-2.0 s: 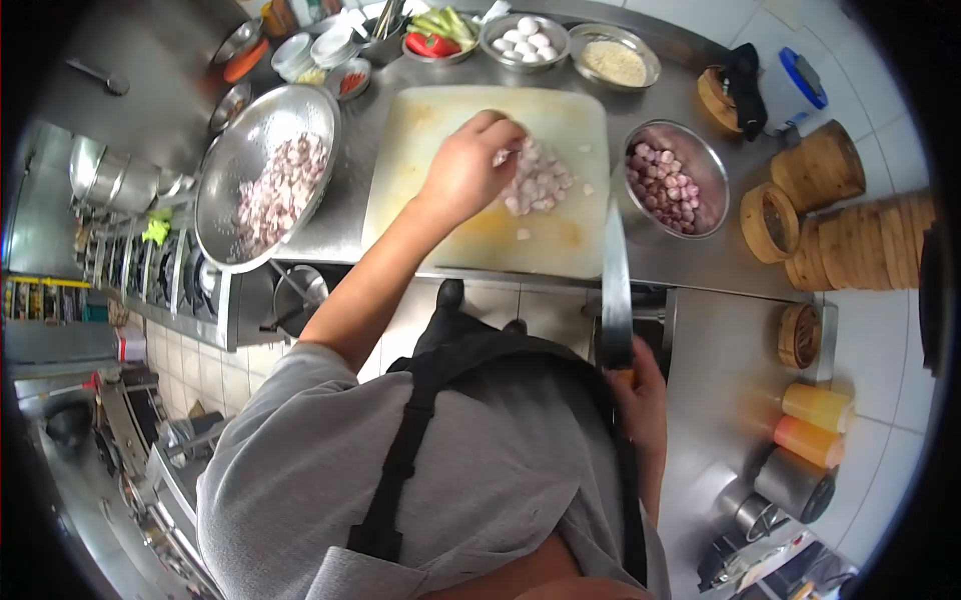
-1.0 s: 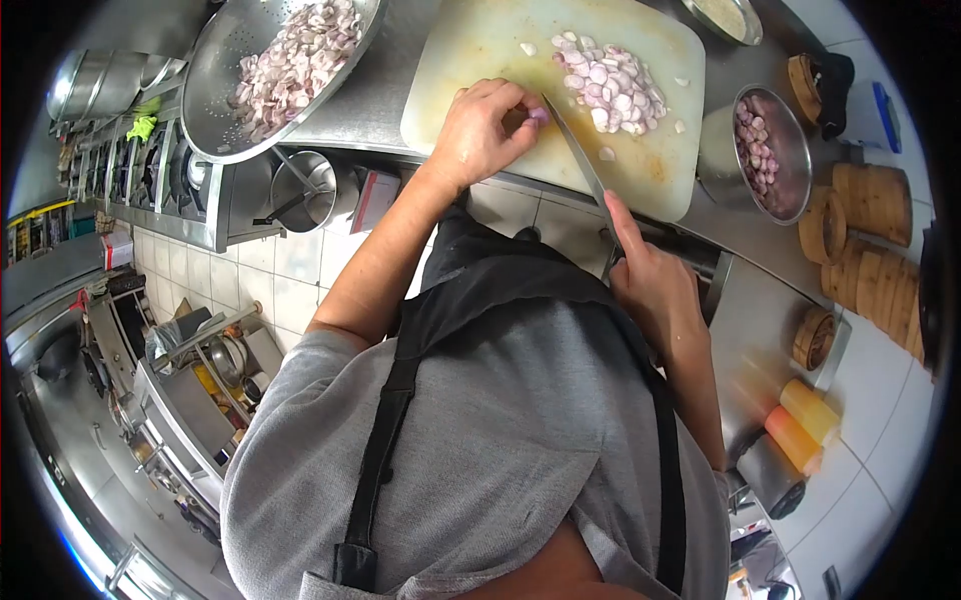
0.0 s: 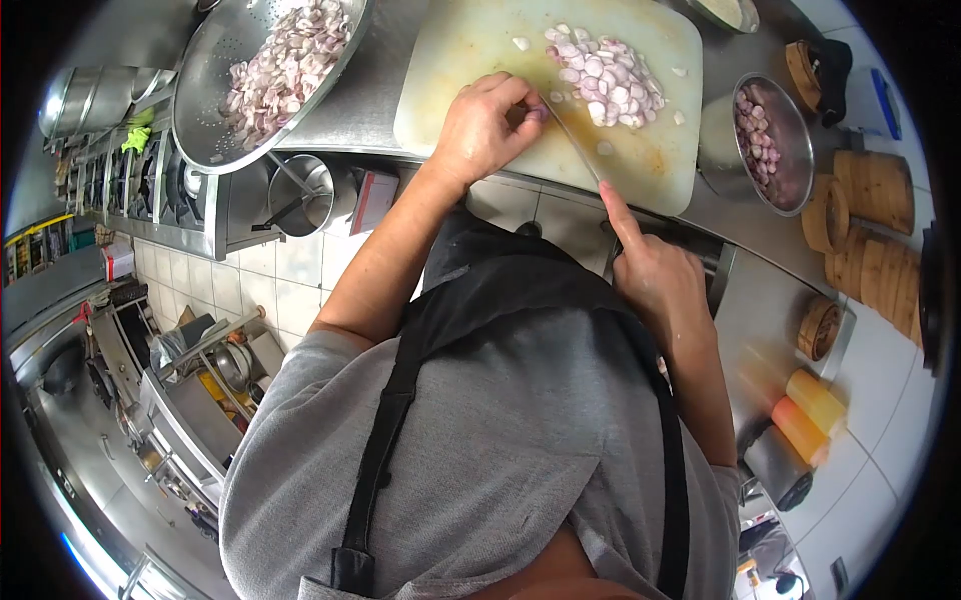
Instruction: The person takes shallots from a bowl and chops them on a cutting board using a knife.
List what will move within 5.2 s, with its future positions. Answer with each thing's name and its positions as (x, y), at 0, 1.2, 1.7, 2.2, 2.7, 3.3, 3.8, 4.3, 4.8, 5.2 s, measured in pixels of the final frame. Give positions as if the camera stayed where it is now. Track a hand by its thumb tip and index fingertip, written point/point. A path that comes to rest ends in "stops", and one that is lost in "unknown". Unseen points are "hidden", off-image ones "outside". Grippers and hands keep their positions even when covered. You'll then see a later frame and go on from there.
left hand: (533, 115)/(531, 106) (531, 114)/(527, 107) (532, 114)/(528, 104) (533, 116)/(532, 106) (532, 119)/(533, 110) (531, 120)/(532, 112) (531, 119)/(532, 110) (532, 120)/(531, 111) (530, 117)/(531, 108) (501, 90)/(498, 80)
right hand: (631, 258)/(606, 185) (625, 256)/(604, 180) (632, 247)/(615, 174) (633, 258)/(619, 184) (626, 266)/(608, 190) (621, 257)/(602, 183) (621, 257)/(602, 183) (620, 257)/(602, 182) (616, 249)/(598, 180) (622, 237)/(607, 166)

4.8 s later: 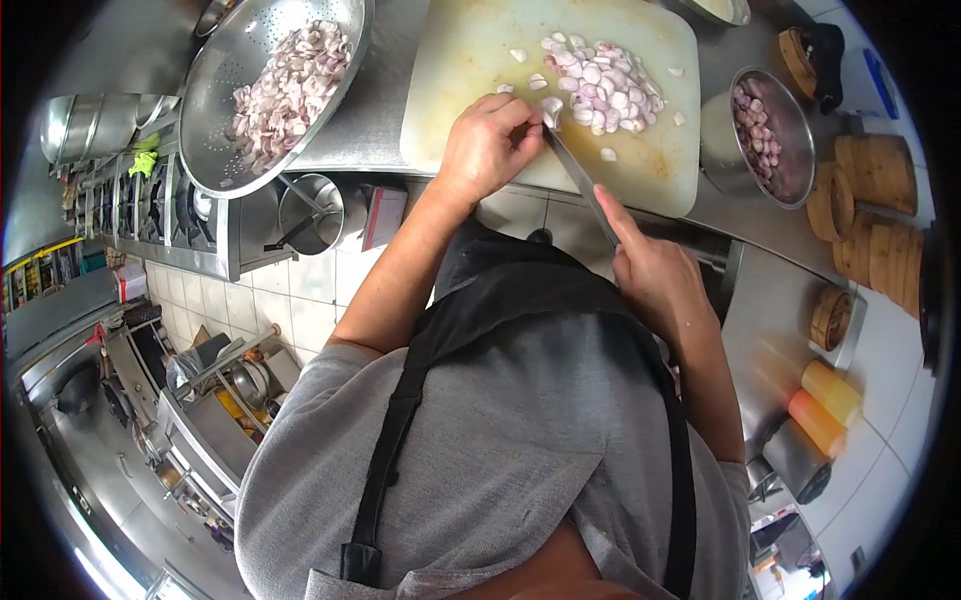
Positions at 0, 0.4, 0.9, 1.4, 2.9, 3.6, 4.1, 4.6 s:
chef's knife with orange handle: (589, 192) (591, 181) (629, 181) (589, 188) (680, 245) (687, 274) (662, 243) (591, 208)
peeled purple shallot: hidden hidden hidden hidden hidden hidden (545, 107) (524, 132)
left hand: (533, 129)/(532, 120) (502, 104)/(499, 93) (571, 97)/(569, 85) (497, 79)/(487, 76) (765, 102)/(774, 95) (748, 107)/(749, 97) (549, 118)/(546, 100) (523, 138)/(520, 128)
right hand: (624, 255)/(603, 188) (629, 242)/(610, 173) (653, 241)/(647, 172) (623, 236)/(608, 173) (670, 322)/(698, 282) (670, 336)/(690, 305) (667, 316)/(686, 254) (631, 289)/(610, 217)

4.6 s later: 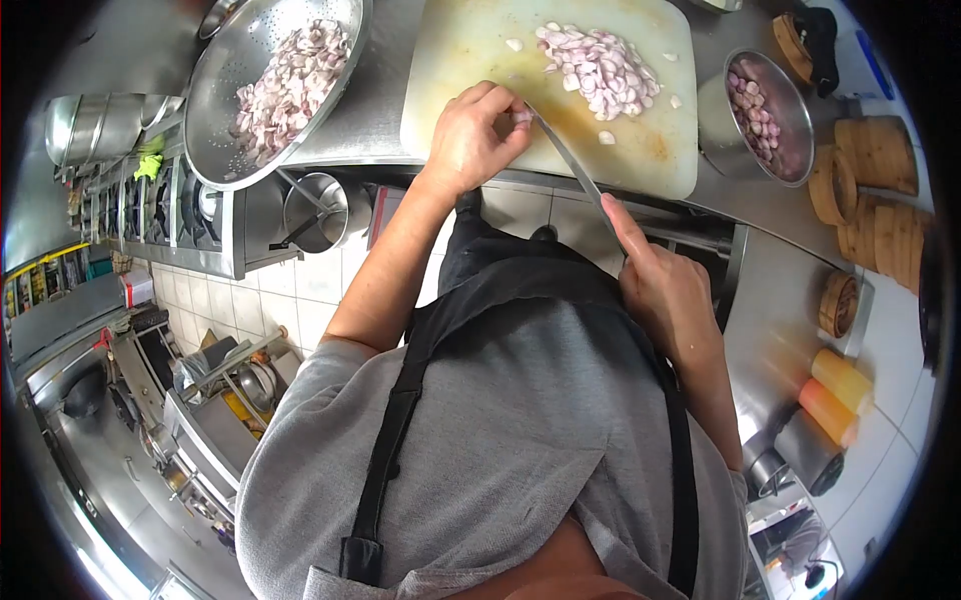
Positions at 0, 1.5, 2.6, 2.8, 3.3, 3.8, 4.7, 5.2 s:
chef's knife with orange handle: (590, 187) (581, 174) (612, 158) (611, 158) (597, 169) (588, 166) (584, 164) (614, 168)
left hand: (521, 123)/(517, 113) (519, 122)/(515, 115) (534, 121)/(542, 104) (535, 125)/(541, 106) (536, 120)/(533, 111) (536, 120)/(534, 111) (535, 119)/(533, 110) (537, 120)/(534, 103)
right hand: (634, 269)/(609, 195) (630, 257)/(595, 188) (651, 234)/(631, 160) (649, 236)/(631, 163) (639, 251)/(614, 177) (629, 241)/(603, 173) (629, 239)/(602, 167) (647, 239)/(634, 165)

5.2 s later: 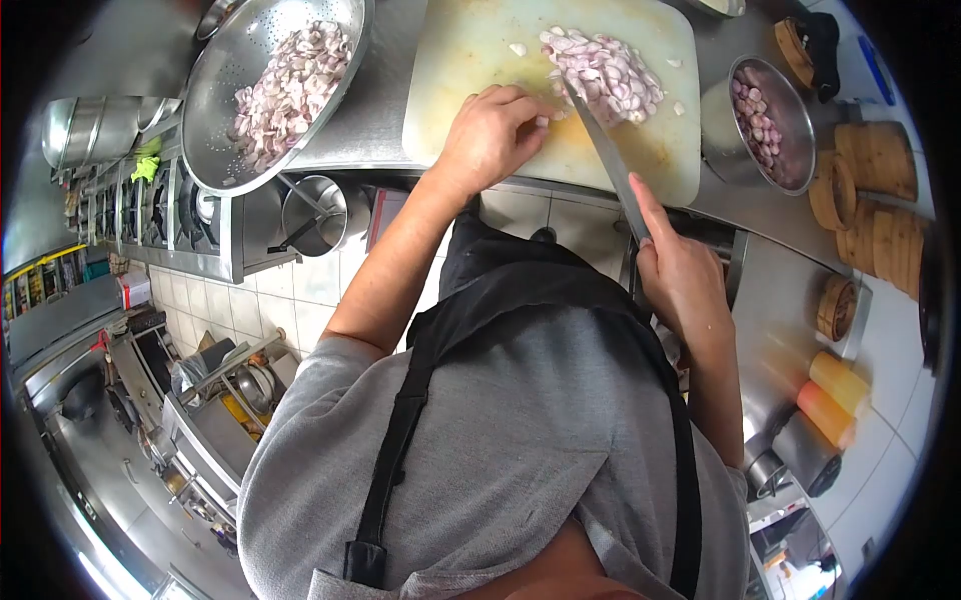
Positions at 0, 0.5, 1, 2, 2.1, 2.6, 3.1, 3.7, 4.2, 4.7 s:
chef's knife with orange handle: (619, 177) (595, 177) (591, 178) (590, 178) (587, 178) (595, 182) (594, 188) (580, 185) (679, 155) (694, 176)
peeled purple shallot: (542, 122) (544, 123) (541, 121) (540, 121) (542, 119) (541, 117) (541, 117) (522, 104) hidden hidden
left hand: (541, 127)/(538, 110) (536, 130)/(535, 121) (538, 129)/(536, 122) (538, 127)/(535, 121) (538, 129)/(536, 123) (537, 129)/(535, 122) (535, 129)/(534, 122) (515, 103)/(511, 103) (567, 148)/(559, 100) (659, 99)/(648, 36)
right hand: (651, 249)/(638, 175) (635, 256)/(609, 187) (629, 254)/(606, 186) (629, 254)/(605, 182) (629, 255)/(605, 184) (634, 258)/(611, 185) (634, 265)/(611, 189) (623, 234)/(599, 165) (690, 216)/(694, 148) (703, 249)/(713, 200)

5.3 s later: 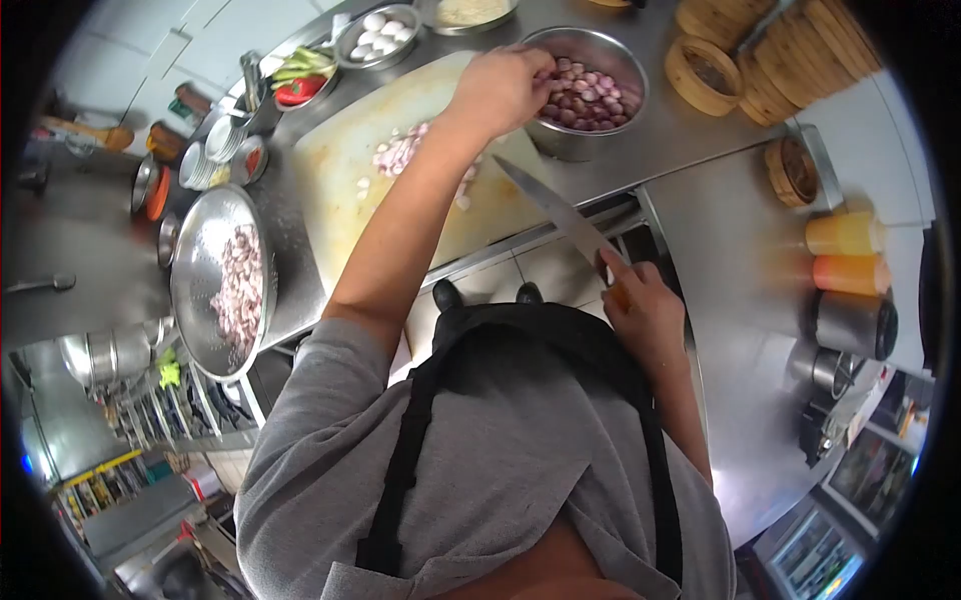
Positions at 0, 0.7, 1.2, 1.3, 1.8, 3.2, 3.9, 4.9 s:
chef's knife with orange handle: (572, 223) (607, 259) (564, 243) (534, 229) (482, 241) (453, 250) (448, 252) (442, 251)
peeled purple shallot: hidden hidden (382, 190) (382, 226) hidden (398, 222) stops
left hand: (542, 87)/(544, 65) (569, 77)/(565, 69) (397, 180)/(397, 166) (394, 214)/(396, 199) (399, 224)/(397, 215) stops
right hand: (613, 294)/(608, 251) (625, 313)/(622, 279) (588, 299)/(586, 259) (568, 295)/(565, 253) (525, 301)/(499, 235) (511, 306)/(466, 251) (505, 302)/(459, 253) (505, 305)/(458, 253)

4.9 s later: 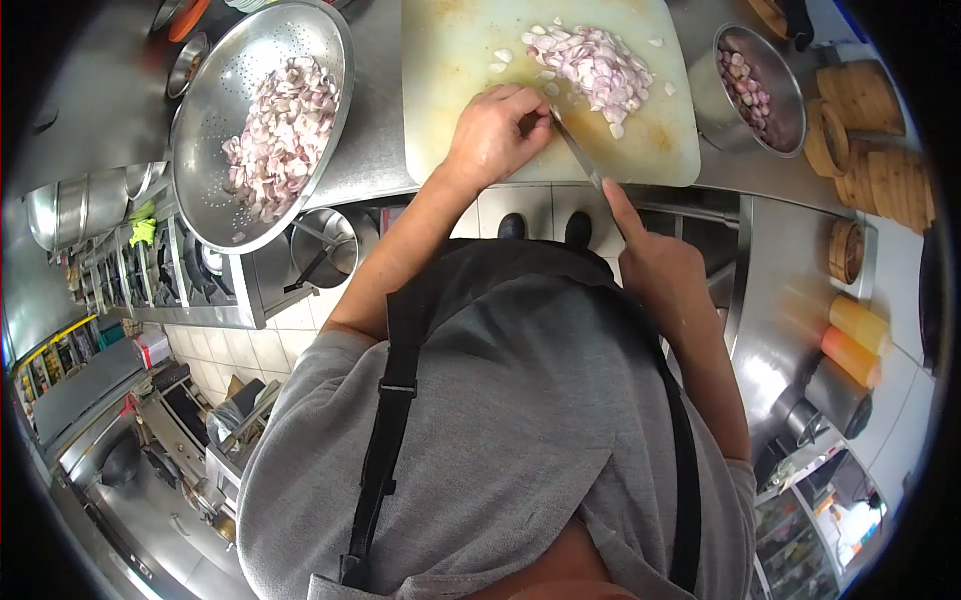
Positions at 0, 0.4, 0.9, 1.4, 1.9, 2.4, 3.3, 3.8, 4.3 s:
chef's knife with orange handle: (592, 172) (597, 176) (613, 169) (598, 178) (593, 173) (593, 170) (586, 172) (595, 179) (593, 158)
right hand: (636, 257)/(613, 183) (636, 258)/(614, 184) (649, 245)/(632, 176) (638, 255)/(620, 182) (633, 250)/(611, 177) (632, 253)/(610, 179) (625, 246)/(605, 174) (633, 259)/(616, 181) (631, 229)/(610, 158)

